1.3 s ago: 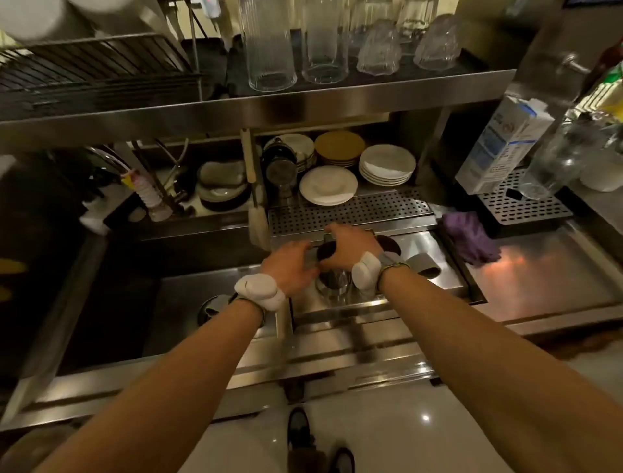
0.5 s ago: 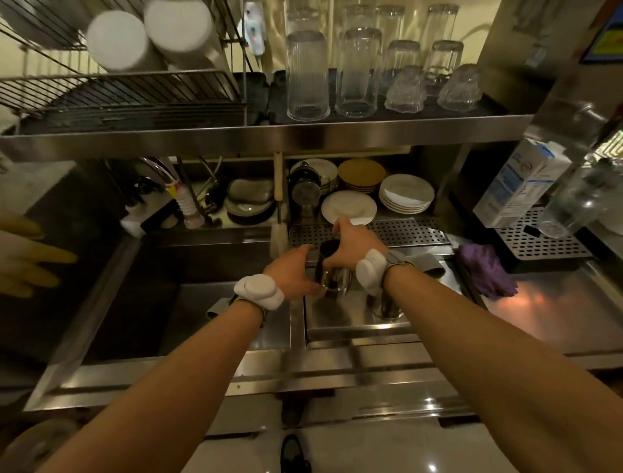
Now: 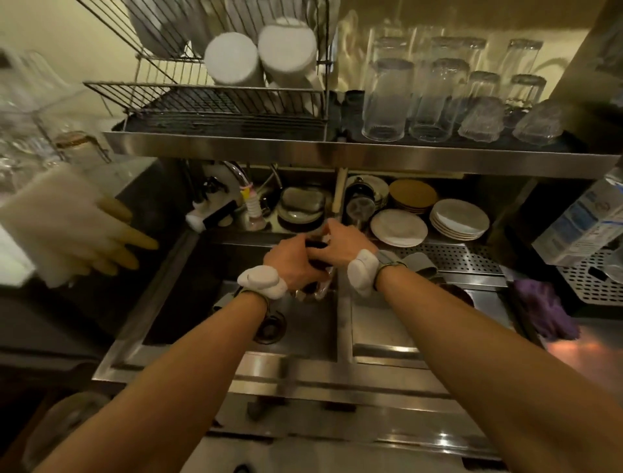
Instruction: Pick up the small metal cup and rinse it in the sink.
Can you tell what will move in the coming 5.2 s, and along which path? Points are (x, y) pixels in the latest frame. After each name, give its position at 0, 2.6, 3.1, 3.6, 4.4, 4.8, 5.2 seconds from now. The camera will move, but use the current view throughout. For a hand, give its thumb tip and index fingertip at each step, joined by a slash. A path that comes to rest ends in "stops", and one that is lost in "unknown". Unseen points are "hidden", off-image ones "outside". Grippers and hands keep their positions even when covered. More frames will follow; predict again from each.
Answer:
small metal cup: (315, 271) (264, 249) (263, 247) (267, 251) (257, 255) (265, 258) (256, 251)
right hand: (302, 249)/(320, 238) (273, 241)/(275, 249) (272, 241)/(275, 249) (276, 244)/(278, 253) (266, 251)/(271, 257) (273, 248)/(276, 254) (264, 242)/(269, 250)

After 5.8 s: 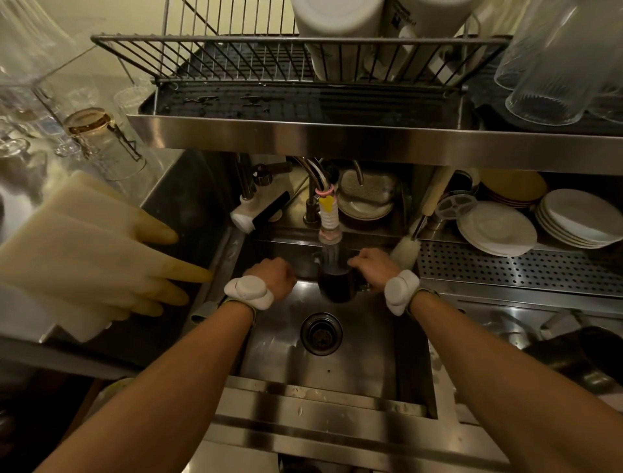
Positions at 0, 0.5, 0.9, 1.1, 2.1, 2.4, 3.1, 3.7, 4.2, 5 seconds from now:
small metal cup: (337, 279) (348, 267) (363, 270) (364, 272) (336, 264) (335, 278) (323, 278) (319, 277) (332, 272) (336, 275)
right hand: (344, 260)/(348, 269) (352, 258)/(367, 268) (361, 261)/(375, 260) (363, 260)/(376, 256) (339, 255)/(353, 267) (344, 263)/(350, 280) (340, 265)/(347, 277) (336, 263)/(344, 275) (342, 260)/(349, 274) (343, 261)/(351, 275)

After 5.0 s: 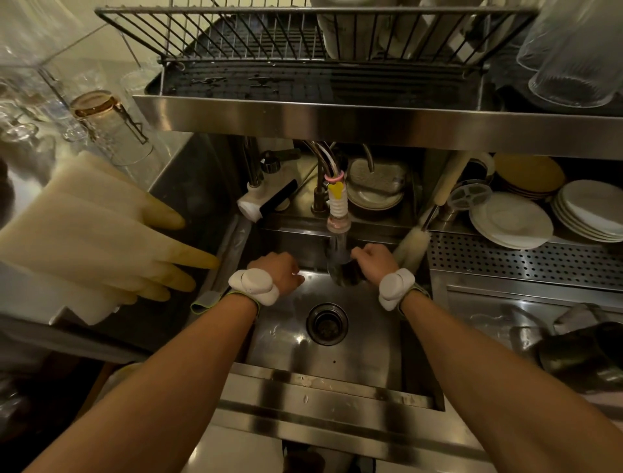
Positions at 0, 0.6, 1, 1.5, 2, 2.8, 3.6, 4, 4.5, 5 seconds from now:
small metal cup: (344, 264) (354, 266) (369, 258) (378, 244) (365, 247) (335, 275) (329, 265) (344, 272) (337, 271) (327, 270)
left hand: (305, 277)/(297, 270) (310, 275)/(302, 271) (317, 274)/(307, 271) (311, 275)/(299, 271) (312, 271)/(299, 267) (303, 273)/(294, 266) (302, 277)/(293, 272) (308, 272)/(298, 263) (308, 273)/(299, 267) (336, 248)/(333, 274)
right hand: (351, 251)/(360, 264) (357, 254)/(368, 269) (366, 255)/(385, 260) (368, 249)/(380, 243) (367, 242)/(380, 248) (349, 256)/(353, 268) (341, 250)/(346, 263) (351, 251)/(355, 264) (348, 251)/(353, 264) (335, 266)/(327, 269)

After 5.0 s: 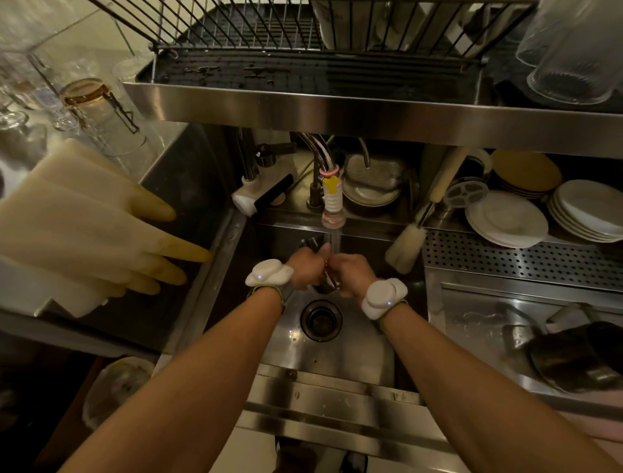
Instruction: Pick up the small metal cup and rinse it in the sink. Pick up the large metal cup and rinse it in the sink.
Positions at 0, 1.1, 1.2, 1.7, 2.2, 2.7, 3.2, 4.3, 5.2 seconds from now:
small metal cup: (320, 265) (326, 267) (323, 258) (324, 264) (308, 273) (297, 262) (331, 252) (339, 250) (338, 250)
left hand: (330, 243)/(326, 270) (312, 266)/(307, 278) (314, 262)/(308, 277) (316, 265)/(309, 281) (319, 258)/(301, 268) (308, 253)/(296, 252) (313, 250)/(318, 264) (324, 244)/(327, 258) (324, 243)/(324, 258)
right hand: (328, 261)/(321, 264) (365, 267)/(361, 273) (366, 268)/(363, 274) (364, 268)/(360, 272) (349, 266)/(343, 270) (352, 269)/(349, 273) (367, 279)/(363, 286) stops

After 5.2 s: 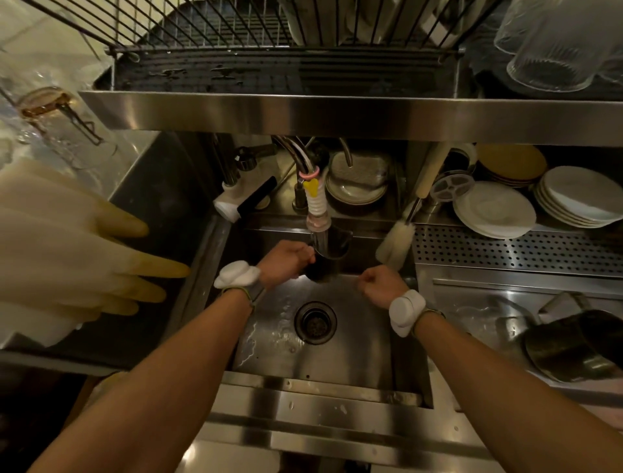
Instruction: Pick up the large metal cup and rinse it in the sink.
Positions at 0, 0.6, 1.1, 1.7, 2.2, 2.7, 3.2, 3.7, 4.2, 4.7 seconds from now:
small metal cup: (326, 254) (308, 265) (304, 261) (280, 244) (296, 257) (321, 260) (311, 254) (316, 275) (315, 271) (314, 270)
left hand: (311, 247)/(312, 262) (296, 255)/(298, 271) (302, 256)/(295, 270) (282, 255)/(280, 254) (297, 251)/(285, 260) (303, 244)/(303, 250) (287, 213)/(294, 243) (317, 249)/(318, 268) (321, 252)/(312, 266) (323, 249)/(309, 259)
right hand: (358, 282)/(354, 287) (357, 278)/(353, 284) (356, 278)/(352, 282) (359, 274)/(357, 276) (359, 273)/(357, 276) (329, 259)/(350, 245) (298, 243)/(322, 242) (324, 254)/(321, 260) (327, 235)/(327, 252) (309, 242)/(318, 252)

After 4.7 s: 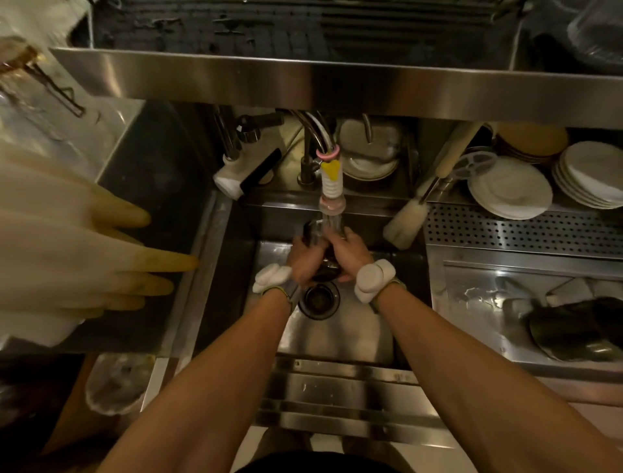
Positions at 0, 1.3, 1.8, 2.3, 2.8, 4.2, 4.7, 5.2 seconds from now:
small metal cup: (323, 252) (328, 249) (326, 241) (325, 240) (329, 244) (321, 240) (328, 248) (337, 241)
left hand: (334, 232)/(316, 239) (317, 228)/(318, 222) (319, 230)/(315, 226) (324, 221)/(322, 221) (326, 245)/(321, 228) (294, 242)/(296, 243) (318, 249)/(317, 239) (315, 250)/(316, 228)
right hand: (319, 224)/(327, 232) (322, 227)/(325, 242) (340, 218)/(318, 239) (336, 211)/(332, 219) (320, 258)/(341, 222) (304, 259)/(323, 218) (318, 217)/(357, 224) (328, 251)/(353, 224)

